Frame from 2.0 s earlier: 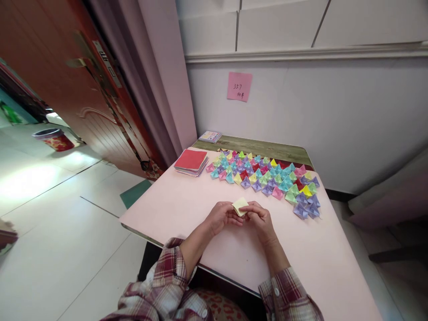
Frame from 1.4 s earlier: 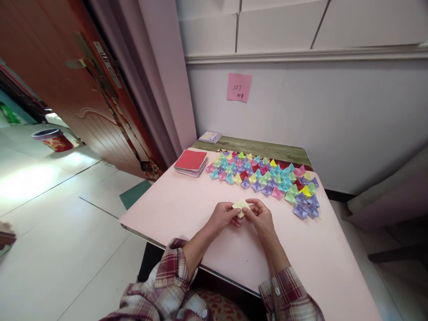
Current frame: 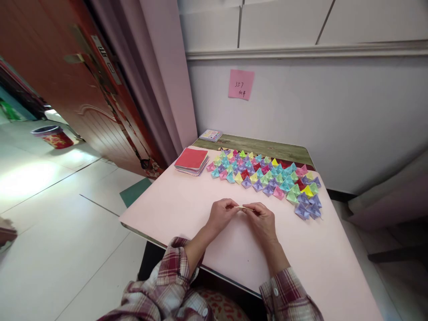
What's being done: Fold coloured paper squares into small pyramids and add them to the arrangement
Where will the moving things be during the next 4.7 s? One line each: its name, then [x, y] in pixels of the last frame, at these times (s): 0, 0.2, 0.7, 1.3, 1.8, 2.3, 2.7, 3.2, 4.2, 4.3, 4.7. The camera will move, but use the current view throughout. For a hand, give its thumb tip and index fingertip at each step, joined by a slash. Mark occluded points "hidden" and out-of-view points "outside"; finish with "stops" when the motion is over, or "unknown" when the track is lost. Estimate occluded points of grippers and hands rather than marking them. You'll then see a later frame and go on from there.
left hand: [239, 208]/[240, 209] [242, 209]/[239, 209] [238, 204]/[237, 211] [232, 200]/[233, 212] [232, 201]/[234, 215] [227, 204]/[230, 202] [233, 205]/[236, 203] [238, 208]/[240, 210] [242, 208]/[238, 213] [243, 210]/[238, 215] [244, 211]/[241, 218]
right hand: [244, 209]/[244, 207] [243, 210]/[242, 209] [243, 210]/[243, 212] [242, 213]/[241, 208] [242, 211]/[242, 211] [255, 205]/[253, 202] [248, 208]/[247, 206] [243, 210]/[243, 208] [248, 205]/[246, 204] [245, 207]/[244, 206] [248, 205]/[247, 209]

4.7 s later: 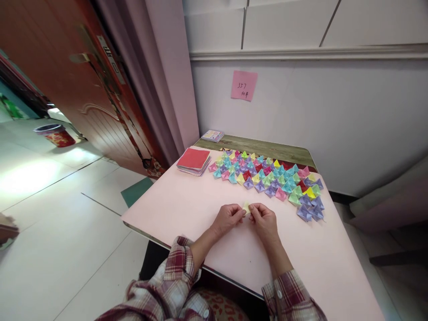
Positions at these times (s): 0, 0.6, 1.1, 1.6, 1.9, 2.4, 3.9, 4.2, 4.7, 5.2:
left hand: [246, 212]/[243, 219] [245, 211]/[241, 209] [244, 209]/[240, 208] [245, 210]/[240, 210] [246, 209]/[243, 211] [246, 207]/[244, 211] [246, 212]/[244, 214] [244, 213]/[244, 215] [247, 213]/[246, 216] [246, 212]/[243, 213]
right hand: [250, 206]/[249, 210] [249, 207]/[248, 206] [248, 208]/[247, 207] [247, 208]/[247, 207] [247, 208]/[247, 207] [250, 207]/[248, 204] [246, 212]/[243, 206] [249, 214]/[243, 212] [245, 214]/[246, 211] [245, 211]/[247, 215]

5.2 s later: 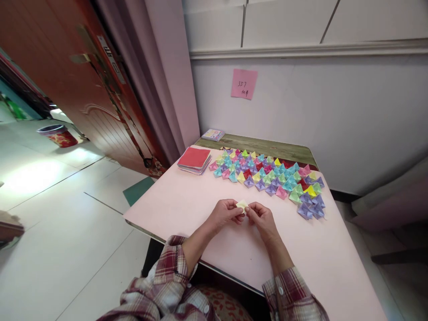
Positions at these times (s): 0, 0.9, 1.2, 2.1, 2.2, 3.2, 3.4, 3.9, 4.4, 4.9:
pale yellow origami pyramid: [242, 206] [241, 205] [242, 205] [240, 205] [243, 206] [244, 207] [244, 208] [245, 208] [244, 206] [230, 205]
left hand: [246, 210]/[244, 211] [246, 211]/[242, 211] [246, 211]/[244, 211] [247, 209]/[240, 203] [247, 209]/[241, 204] [245, 207]/[243, 210] [245, 207]/[243, 211] [247, 208]/[244, 213] [246, 208]/[242, 215] [228, 197]/[227, 209]
right hand: [246, 209]/[248, 213] [246, 209]/[245, 202] [245, 210]/[243, 200] [245, 209]/[243, 205] [245, 209]/[244, 206] [246, 209]/[245, 209] [246, 209]/[245, 209] [248, 209]/[248, 210] [249, 206]/[248, 203] [259, 202]/[257, 199]

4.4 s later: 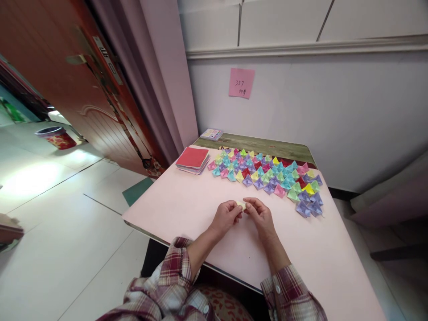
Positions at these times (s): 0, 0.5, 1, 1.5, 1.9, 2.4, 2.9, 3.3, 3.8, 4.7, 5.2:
pale yellow origami pyramid: [241, 205] [228, 204] [225, 202] [236, 210] stops
left hand: [244, 207]/[240, 214] [226, 196]/[226, 208] [218, 204]/[228, 197] [233, 203]/[233, 203] [234, 207]/[236, 205] [234, 207]/[234, 207] [233, 207]/[232, 208] [231, 205]/[230, 206] [226, 205]/[234, 205] [231, 205]/[233, 207] [227, 208]/[234, 206]
right hand: [247, 205]/[246, 202] [257, 200]/[255, 198] [256, 201]/[254, 200] [254, 202]/[252, 202] [241, 209]/[237, 204] [242, 209]/[238, 207] [242, 209]/[240, 209] [243, 208]/[243, 210] [246, 210]/[241, 207] stops

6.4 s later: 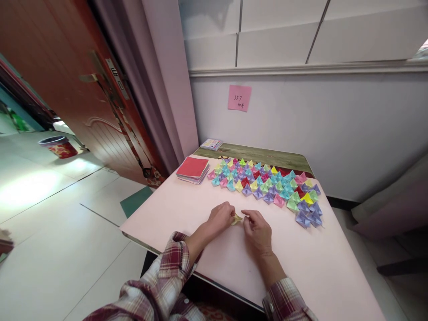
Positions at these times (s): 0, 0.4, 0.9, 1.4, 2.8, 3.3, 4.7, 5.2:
pale yellow origami pyramid: [237, 219] [239, 217] [238, 217] [234, 219] [287, 205] stops
left hand: [232, 217]/[234, 219] [235, 218]/[237, 219] [235, 217]/[238, 219] [228, 213]/[231, 213] [215, 207]/[217, 208] [213, 206]/[216, 204] [190, 172]/[189, 174] [189, 168]/[186, 170]
right hand: [248, 219]/[243, 213] [255, 214]/[253, 210] [247, 217]/[243, 212] [240, 223]/[237, 223] [290, 211]/[289, 212] [286, 235]/[284, 238] [268, 241]/[270, 243] unknown

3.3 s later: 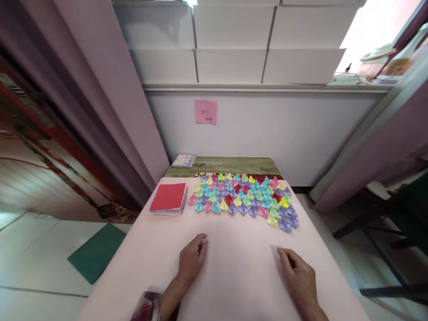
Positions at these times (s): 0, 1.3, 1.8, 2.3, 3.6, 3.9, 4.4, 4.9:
red paper square: [169, 197] [171, 195] [168, 194] [167, 196] [225, 248] [227, 251] [225, 252] [222, 238]
left hand: [206, 243]/[209, 238] [171, 207]/[170, 209] [169, 203]/[164, 206] [165, 202]/[164, 205] [214, 270]/[221, 250] [213, 265]/[221, 260] [209, 263]/[216, 255] [207, 239]/[207, 239]
right hand: [281, 254]/[280, 254] [267, 263]/[268, 262] unknown

